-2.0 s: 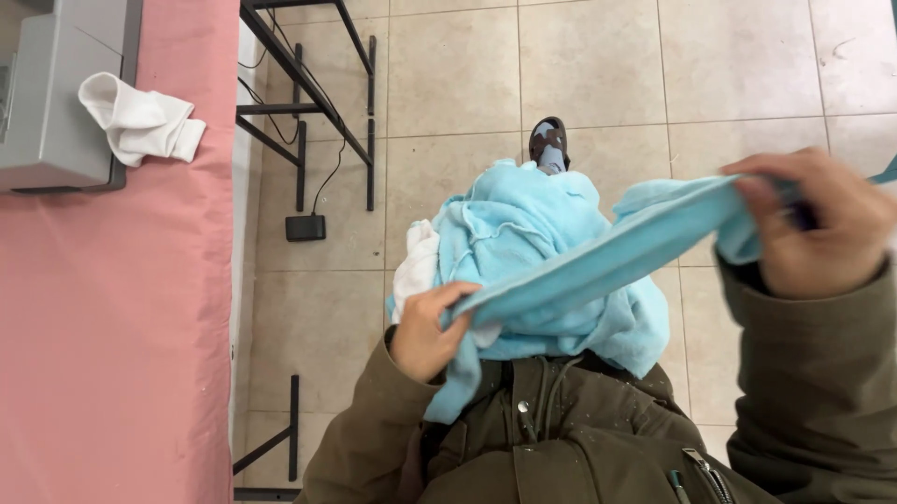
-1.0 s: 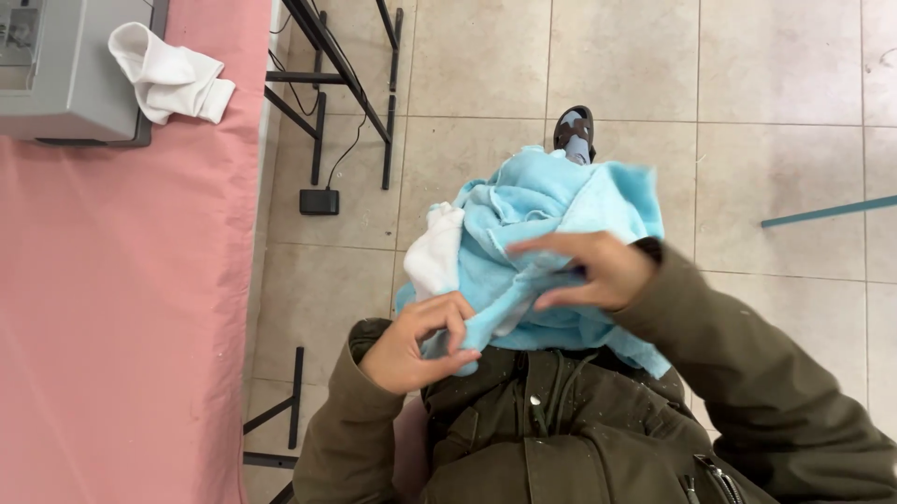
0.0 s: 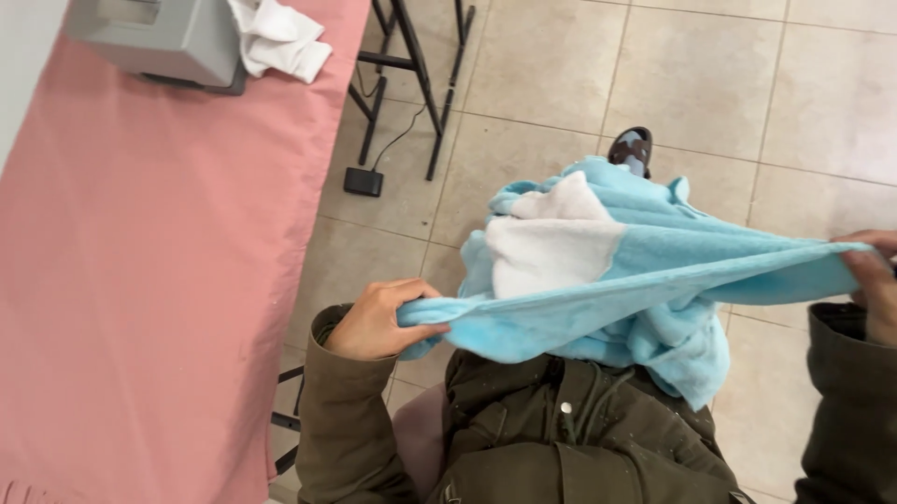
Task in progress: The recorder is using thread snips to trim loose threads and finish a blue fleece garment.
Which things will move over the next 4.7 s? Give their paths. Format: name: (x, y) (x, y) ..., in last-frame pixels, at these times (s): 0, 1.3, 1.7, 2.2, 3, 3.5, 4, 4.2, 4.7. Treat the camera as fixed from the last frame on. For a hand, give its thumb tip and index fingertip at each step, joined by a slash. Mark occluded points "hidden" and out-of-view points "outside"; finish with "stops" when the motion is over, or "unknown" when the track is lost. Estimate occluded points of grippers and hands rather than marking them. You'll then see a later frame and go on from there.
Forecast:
blue and white fleece garment: (596, 280) (584, 268) (608, 273) (621, 268) (625, 269) (635, 263) (636, 265) (622, 260) (620, 267)
dark blue thread snips: hidden (793, 259) (759, 324) (704, 319) (816, 328) (824, 335) (789, 286) (662, 264) (667, 223)
left hand: (447, 327)/(440, 307) (458, 270)/(461, 223) (490, 277)/(490, 259) (481, 275)/(480, 264) (495, 286)/(488, 270) (480, 282)/(474, 277) (524, 293)/(515, 276) (543, 306)/(531, 281) (536, 291)/(534, 281)
right hand: (846, 255)/(838, 262) (742, 253)/(751, 236) (731, 320)/(729, 302) (691, 324)/(680, 300) (776, 310)/(780, 286) (780, 322)/(775, 302) (739, 280)/(739, 259) (662, 276)/(655, 235) (657, 227)/(660, 208)

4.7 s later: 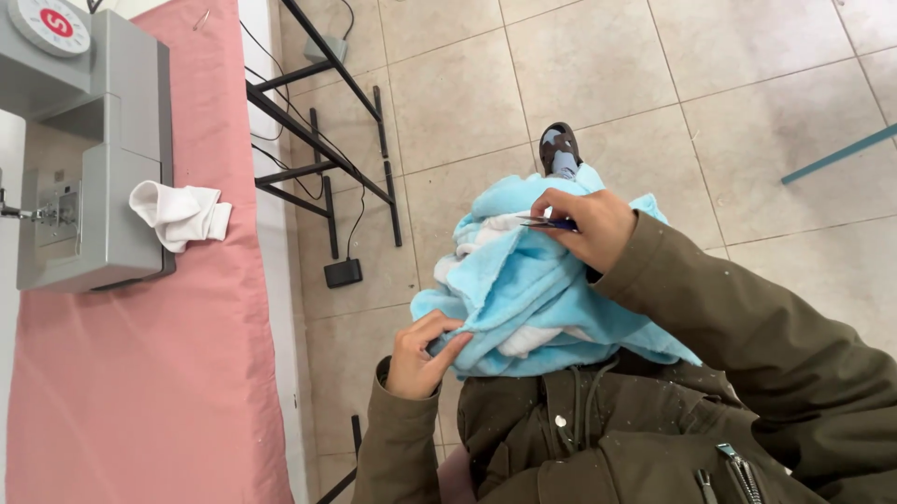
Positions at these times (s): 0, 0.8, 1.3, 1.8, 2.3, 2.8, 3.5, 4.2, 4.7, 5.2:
blue and white fleece garment: (530, 280) (556, 272) (556, 277) (556, 273) (550, 271) (550, 269) (548, 272) (539, 273) stops
dark blue thread snips: (551, 224) (668, 244) (634, 222) (661, 216) (666, 208) (687, 190) (674, 242) (657, 254) (673, 246) (627, 268)
left hand: (468, 334)/(464, 325) (452, 333)/(441, 329) (448, 307)/(444, 311) (437, 313)/(430, 316) (430, 318)/(423, 313) (408, 323)/(404, 323) (475, 343)/(465, 321) (462, 321)/(481, 308) (440, 319)/(434, 324) (530, 350)/(518, 327)
right hand: (545, 231)/(539, 214) (627, 273)/(613, 255) (601, 254)/(596, 245) (623, 240)/(621, 234) (629, 233)/(625, 223) (647, 214)/(643, 205) (633, 263)/(625, 244) (639, 259)/(633, 248) (656, 249)/(655, 244) (608, 280)/(595, 260)

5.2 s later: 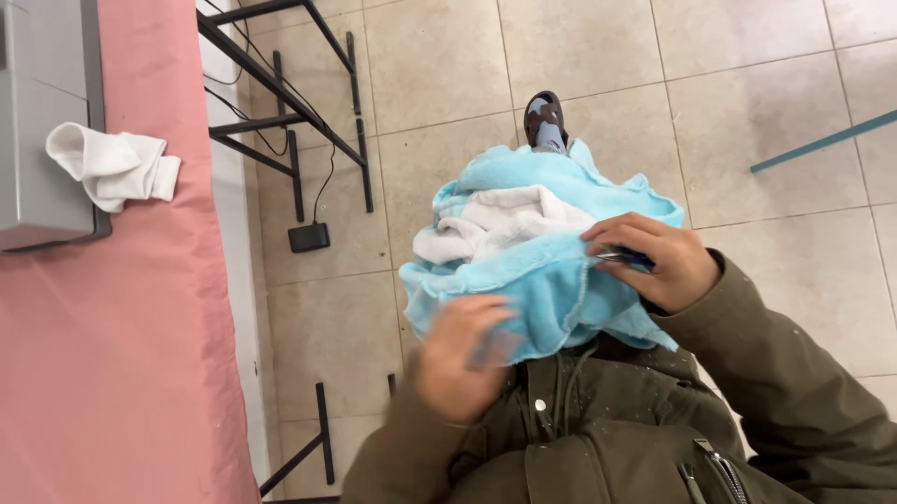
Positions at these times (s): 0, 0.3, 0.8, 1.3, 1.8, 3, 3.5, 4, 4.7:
dark blue thread snips: (624, 258) (621, 257) (610, 272) (603, 282) (601, 288) (582, 295) (623, 296) (572, 311) (582, 299)
left hand: (520, 340)/(509, 315) (531, 313)/(526, 285) (450, 259)/(459, 236) (534, 312)/(529, 299) (514, 305)/(519, 318) (525, 330)/(533, 330) (528, 315)/(533, 312) (513, 302)/(533, 311) (516, 335)/(522, 324)
right hand: (603, 269)/(592, 248) (592, 266)/(584, 254) (581, 287)/(581, 282) (567, 319)/(568, 285) (574, 315)/(559, 309) (551, 318)/(544, 325) (571, 290)/(593, 266) (544, 318)/(546, 330) (553, 325)/(548, 325)

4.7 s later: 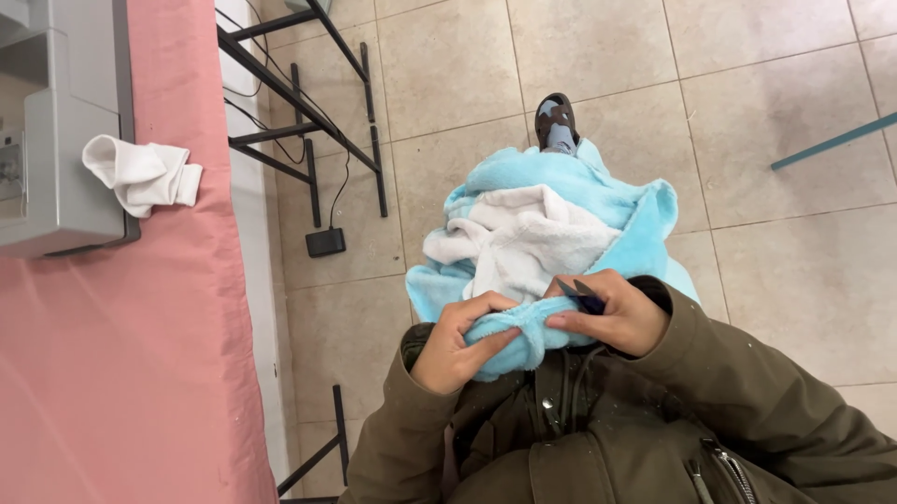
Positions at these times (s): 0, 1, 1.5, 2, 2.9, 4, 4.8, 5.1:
blue and white fleece garment: (547, 252) (527, 265) (551, 242) (546, 255) (532, 257) (551, 257) (524, 271) (528, 265)
dark blue thread snips: (582, 297) (648, 292) (621, 311) (632, 313) (636, 347) (635, 356) (543, 433) (544, 422)
left hand: (516, 333)/(522, 322) (419, 307)/(363, 294) (523, 287)/(561, 244) (523, 405)/(539, 398) (522, 365)/(531, 356) (446, 368)/(448, 389) (486, 389)/(482, 375) (514, 381)/(493, 334)
right hand: (553, 323)/(549, 323) (613, 287)/(620, 271) (593, 310)/(601, 293) (616, 298)/(618, 297) (626, 324)/(628, 318) (646, 362)/(612, 332) (517, 428)/(513, 385) (524, 392)/(521, 380)

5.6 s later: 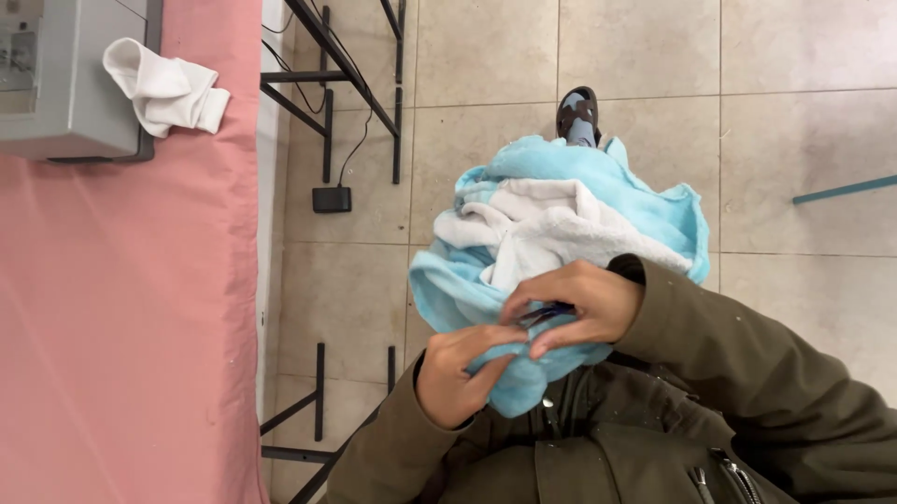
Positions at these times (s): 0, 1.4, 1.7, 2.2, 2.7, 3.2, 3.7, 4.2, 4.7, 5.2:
dark blue thread snips: (544, 314) (560, 329) (561, 318) (552, 386) (557, 374) (561, 326) (561, 319) (555, 318) (562, 381) (563, 377)
left hand: (509, 354)/(520, 335) (521, 356)/(488, 345) (510, 362)/(502, 356) (508, 358)/(502, 346) (502, 362)/(508, 346) (510, 363)/(509, 352) (492, 342)/(488, 333) (499, 341)/(499, 346) (507, 342)/(504, 342) (511, 346)/(508, 344)
right hand: (534, 358)/(508, 321) (533, 358)/(519, 331) (530, 336)/(525, 327) (549, 368)/(544, 407) (554, 351)/(559, 393) (522, 373)/(502, 311) (540, 335)/(539, 318) (531, 335)/(534, 325) (556, 355)/(541, 396) (558, 351)/(545, 392)

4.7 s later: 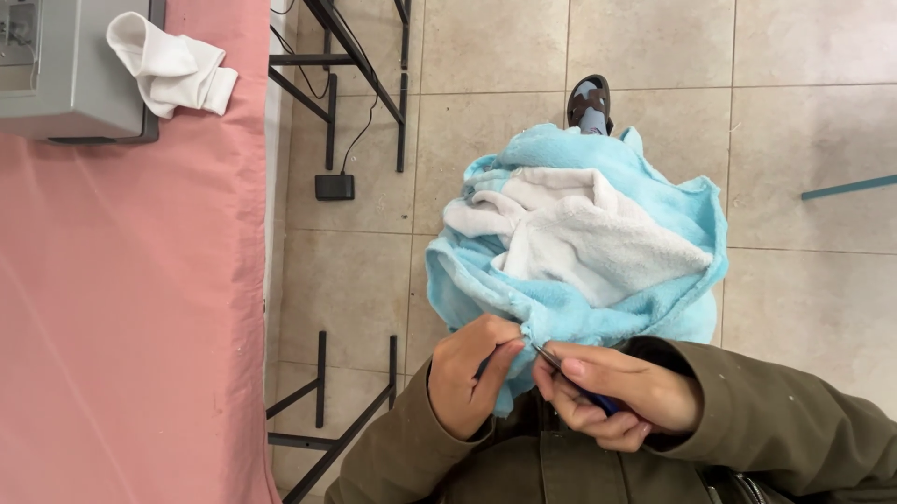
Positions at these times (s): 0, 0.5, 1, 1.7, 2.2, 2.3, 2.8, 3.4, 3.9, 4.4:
blue and white fleece garment: (575, 245) (575, 249) (580, 249) (581, 253) (586, 254) (583, 255) (579, 251) (581, 250) (583, 248) (583, 264)
dark blue thread snips: (575, 381) (575, 377) (553, 359) (570, 326) (600, 302) (586, 312) (576, 326) (590, 328) (580, 374) (666, 293)
left hand: (519, 341)/(517, 340) (523, 345)/(520, 343) (533, 355)/(528, 354) (525, 360)/(520, 352) (513, 340)/(509, 338) (514, 340)/(510, 334) (530, 347)/(529, 346) (546, 358)/(537, 356) (527, 334)/(543, 322) (554, 343)/(555, 330)
right hand: (568, 355)/(552, 396) (571, 351)/(556, 392) (566, 351)/(572, 389) (553, 358)/(540, 336) (566, 324)/(568, 314) (558, 329)/(558, 317) (546, 339)/(553, 339) (556, 330)/(558, 340) (573, 349)/(569, 317) (617, 307)/(607, 297)

